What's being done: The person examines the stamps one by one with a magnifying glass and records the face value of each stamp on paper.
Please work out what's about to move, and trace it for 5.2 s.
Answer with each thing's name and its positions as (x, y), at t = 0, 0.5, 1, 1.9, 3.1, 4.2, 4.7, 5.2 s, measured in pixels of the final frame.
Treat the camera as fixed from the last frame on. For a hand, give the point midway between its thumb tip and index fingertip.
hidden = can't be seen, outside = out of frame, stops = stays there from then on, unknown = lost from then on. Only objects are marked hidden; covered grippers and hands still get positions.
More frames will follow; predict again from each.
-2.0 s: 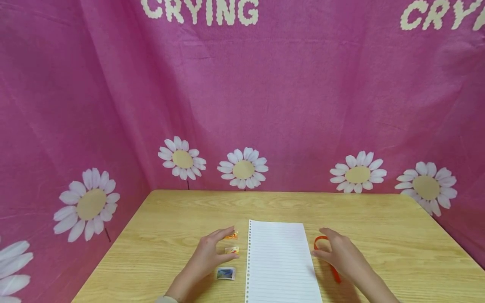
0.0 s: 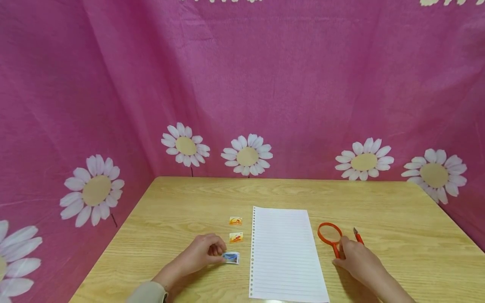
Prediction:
orange-red magnifying glass: (334, 243) (334, 242) (335, 243) (339, 241) (337, 244) (331, 245) (329, 246) (324, 247)
right hand: (334, 252) (337, 252) (340, 253) (346, 250) (346, 253) (342, 253) (339, 253) (335, 253)

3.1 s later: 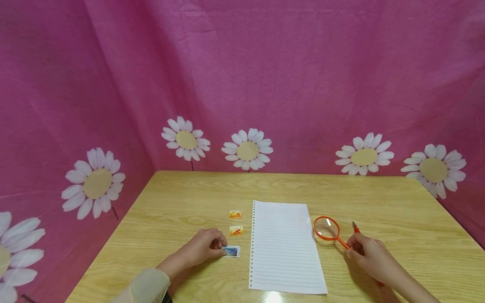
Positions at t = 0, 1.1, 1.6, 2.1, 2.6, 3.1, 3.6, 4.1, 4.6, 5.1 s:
orange-red magnifying glass: (336, 237) (331, 239) (328, 239) (323, 241) (319, 242) (315, 244) (310, 244) (305, 245) (300, 245) (295, 247)
right hand: (344, 247) (340, 246) (338, 247) (334, 247) (330, 249) (327, 249) (323, 249) (318, 249) (314, 249) (309, 250)

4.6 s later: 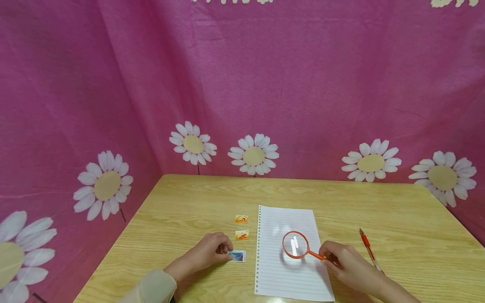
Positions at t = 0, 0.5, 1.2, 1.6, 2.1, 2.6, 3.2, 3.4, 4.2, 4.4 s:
orange-red magnifying glass: (307, 251) (302, 252) (295, 253) (289, 253) (284, 255) (278, 256) (272, 257) (269, 258) (263, 258) (262, 257)
right hand: (321, 255) (316, 256) (309, 256) (303, 256) (297, 257) (292, 259) (286, 259) (284, 259) (277, 259) (277, 259)

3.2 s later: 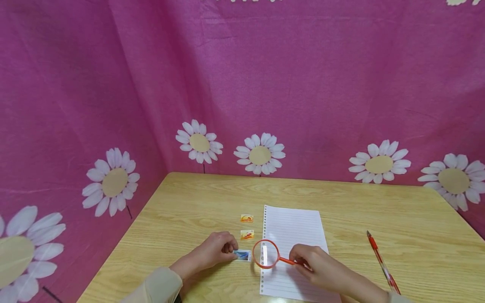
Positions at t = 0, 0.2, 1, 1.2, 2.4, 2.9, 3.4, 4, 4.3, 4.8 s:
orange-red magnifying glass: (278, 258) (275, 258) (268, 258) (268, 258) (266, 259) (267, 259) (270, 257) (279, 257) (283, 257) (290, 256)
right hand: (292, 260) (291, 260) (284, 260) (283, 259) (282, 260) (282, 260) (285, 259) (293, 258) (298, 259) (305, 259)

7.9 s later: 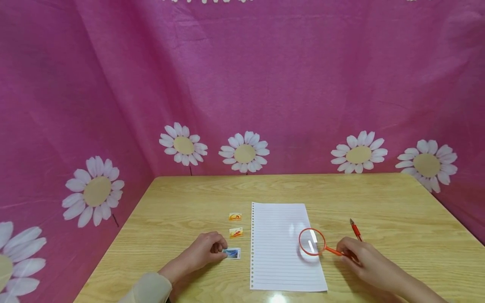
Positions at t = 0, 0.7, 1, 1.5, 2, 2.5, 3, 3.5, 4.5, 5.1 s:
orange-red magnifying glass: (324, 247) (333, 246) (335, 243) (336, 239) (339, 236) (342, 238) (337, 242) stops
left hand: (231, 248) (230, 248) (231, 248) (231, 248) (231, 248) (231, 248) (231, 248) (231, 248) (247, 255) (255, 269)
right hand: (337, 251) (345, 250) (346, 248) (346, 245) (347, 244) (348, 245) (344, 254) (341, 258) (343, 236) (346, 226)

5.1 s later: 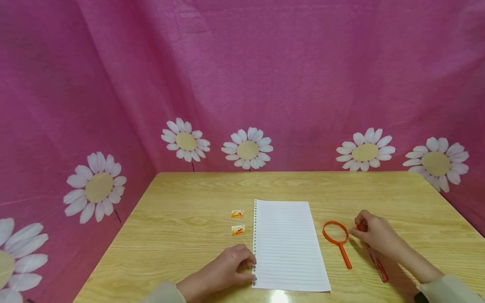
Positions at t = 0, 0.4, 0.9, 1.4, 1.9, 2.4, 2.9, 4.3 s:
red pen: (370, 249) (370, 249) (370, 249) (370, 249) (373, 246) (374, 245) (369, 244) (394, 239)
right hand: (351, 225) (354, 223) (356, 224) (356, 220) (356, 221) (367, 222) (369, 224) (358, 226)

